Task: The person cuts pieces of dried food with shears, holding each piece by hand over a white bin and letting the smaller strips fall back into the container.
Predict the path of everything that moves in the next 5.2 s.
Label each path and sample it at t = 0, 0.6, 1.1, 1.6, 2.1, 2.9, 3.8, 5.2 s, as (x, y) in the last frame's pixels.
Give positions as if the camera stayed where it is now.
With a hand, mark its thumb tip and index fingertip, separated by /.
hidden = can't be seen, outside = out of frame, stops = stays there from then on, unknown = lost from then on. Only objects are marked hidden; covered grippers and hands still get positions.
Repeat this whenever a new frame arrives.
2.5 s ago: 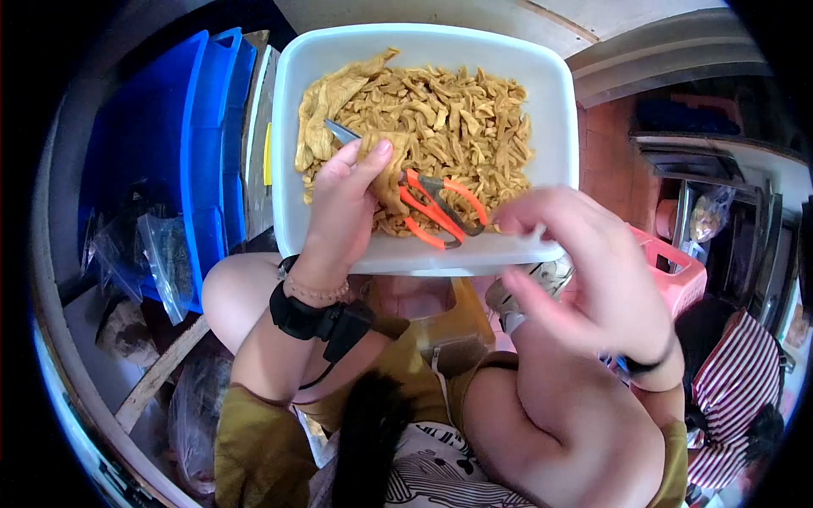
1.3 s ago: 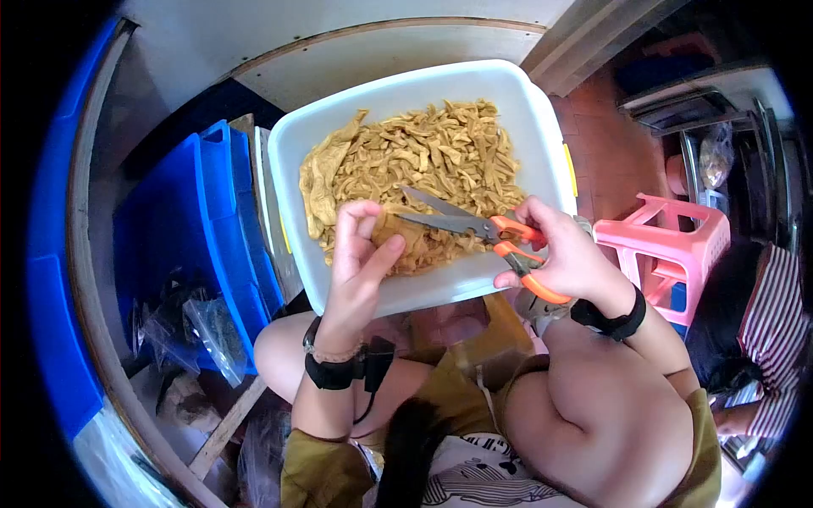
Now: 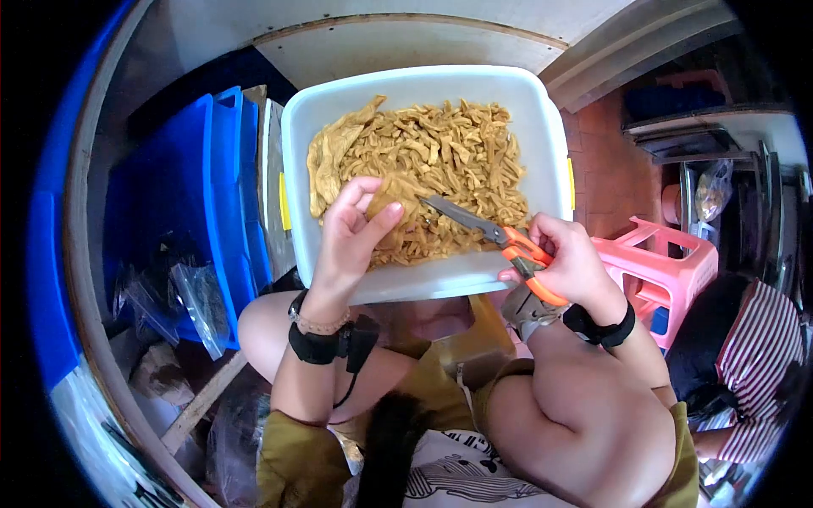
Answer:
broad piece of tan dried food: (395, 207) (391, 200) (384, 194) (393, 200) (408, 222) (407, 227) (403, 212) (418, 217)
left hand: (398, 201)/(389, 184) (388, 195)/(384, 179) (378, 191)/(378, 175) (399, 201)/(391, 184) (425, 223)/(423, 208) (431, 226)/(426, 210) (410, 214)/(405, 198) (432, 215)/(434, 207)
right hand: (502, 276)/(543, 249) (495, 272)/(539, 257) (494, 279)/(533, 251) (489, 280)/(530, 253) (483, 282)/(523, 252) (487, 274)/(529, 247) (488, 271)/(532, 260) (479, 279)/(505, 246)

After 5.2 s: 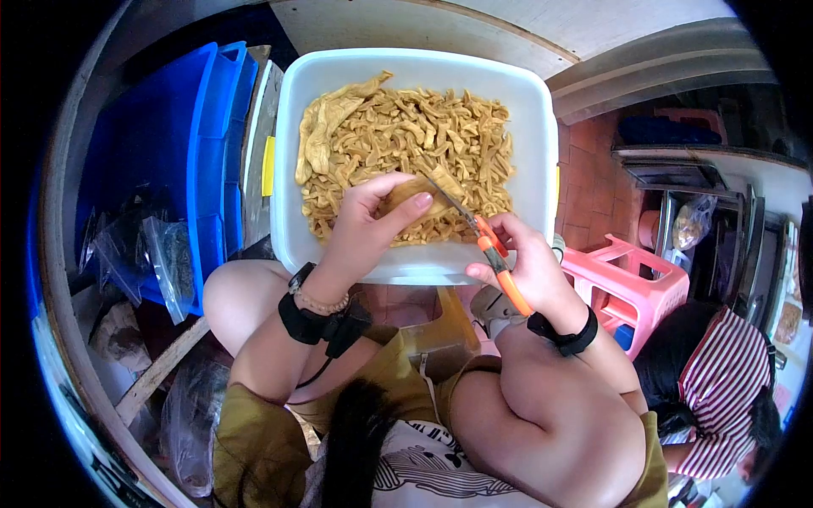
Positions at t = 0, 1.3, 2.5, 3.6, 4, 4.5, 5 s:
orange-handled shears: (478, 225) (481, 229) (476, 235) (478, 232) (478, 242) (469, 249) (480, 235)
broad piece of tan dried food: (412, 196) (401, 192) (406, 192) (387, 184) (394, 193) (392, 181) (384, 176)
left hand: (428, 195)/(429, 188) (414, 194)/(411, 186) (417, 196)/(423, 181) (394, 186)/(392, 174) (402, 195)/(397, 184) (392, 204)/(389, 196) (383, 181)/(373, 164)
right hand: (463, 268)/(491, 238) (466, 264)/(506, 259) (462, 280)/(493, 253) (465, 271)/(507, 261) (464, 279)/(493, 267) (463, 283)/(487, 277) (465, 274)/(497, 265)

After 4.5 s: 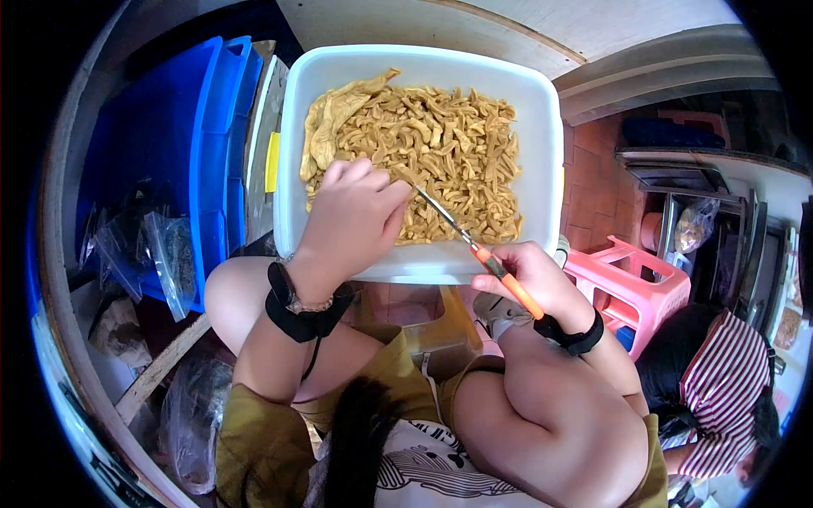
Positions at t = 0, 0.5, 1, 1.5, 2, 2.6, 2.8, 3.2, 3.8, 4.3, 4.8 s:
orange-handled shears: (475, 249) (487, 235) (478, 238) (479, 231) (479, 236) (485, 234) (487, 233) (487, 237) (480, 241) (489, 232) (474, 229)
broad piece of tan dried food: (400, 179) (391, 174) (412, 177) (426, 204) (401, 199) (386, 179) (380, 170) (397, 189) (402, 208) (390, 167) (414, 207)
left hand: (399, 203)/(396, 195) (390, 179)/(380, 162) (407, 172)/(413, 166) (439, 207)/(440, 196) (423, 206)/(417, 194) (397, 187)/(387, 167) (387, 175)/(387, 153) (400, 194)/(405, 153) (406, 215)/(421, 167) (391, 172)/(379, 149) (432, 209)/(396, 181)
right hand: (470, 283)/(492, 277) (472, 274)/(503, 266) (467, 287)/(493, 260) (465, 280)/(494, 234) (468, 279)/(506, 259) (471, 270)/(508, 262) (472, 275)/(504, 257) (473, 279)/(494, 259) (471, 280)/(497, 266) (475, 275)/(502, 253) (463, 272)/(493, 227)

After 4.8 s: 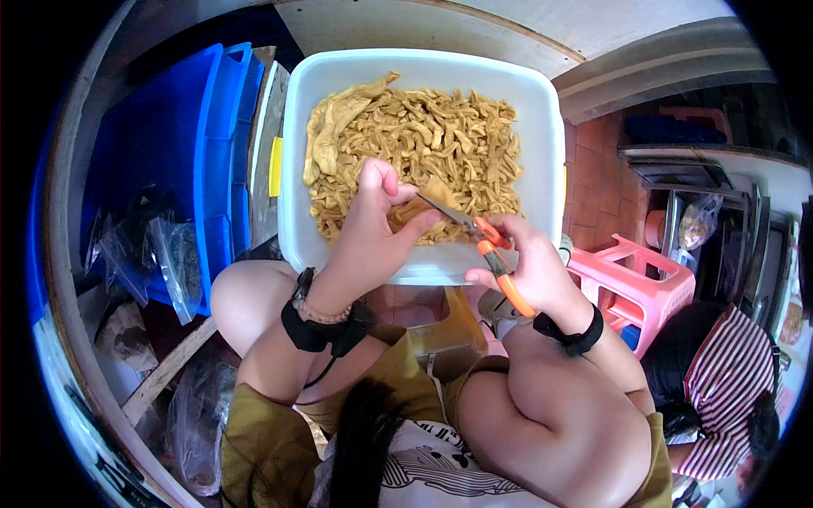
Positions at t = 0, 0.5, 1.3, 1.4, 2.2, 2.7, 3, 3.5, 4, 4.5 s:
orange-handled shears: (475, 230) (482, 234) (480, 236) (481, 235) (491, 230) (483, 228) (488, 233) (485, 232) (485, 236) (493, 224)
broad piece of tan dried food: (415, 210) (411, 206) (414, 202) (413, 202) (390, 174) (423, 206) (412, 194) (402, 203) (404, 197) (401, 182)
left hand: (433, 210)/(397, 184) (428, 211)/(381, 190) (423, 200)/(386, 182) (423, 203)/(390, 187) (391, 168)/(374, 146) (439, 208)/(406, 176) (423, 198)/(383, 176) (419, 201)/(389, 188) (409, 188)/(390, 182) (408, 184)/(389, 154)
right hand: (465, 273)/(494, 228) (476, 277)/(518, 222) (473, 290)/(514, 234) (474, 287)/(515, 232) (484, 279)/(530, 229) (472, 283)/(507, 221) (480, 281)/(521, 232) (479, 278)/(518, 232) (480, 277)/(517, 239) (484, 264)/(523, 231)

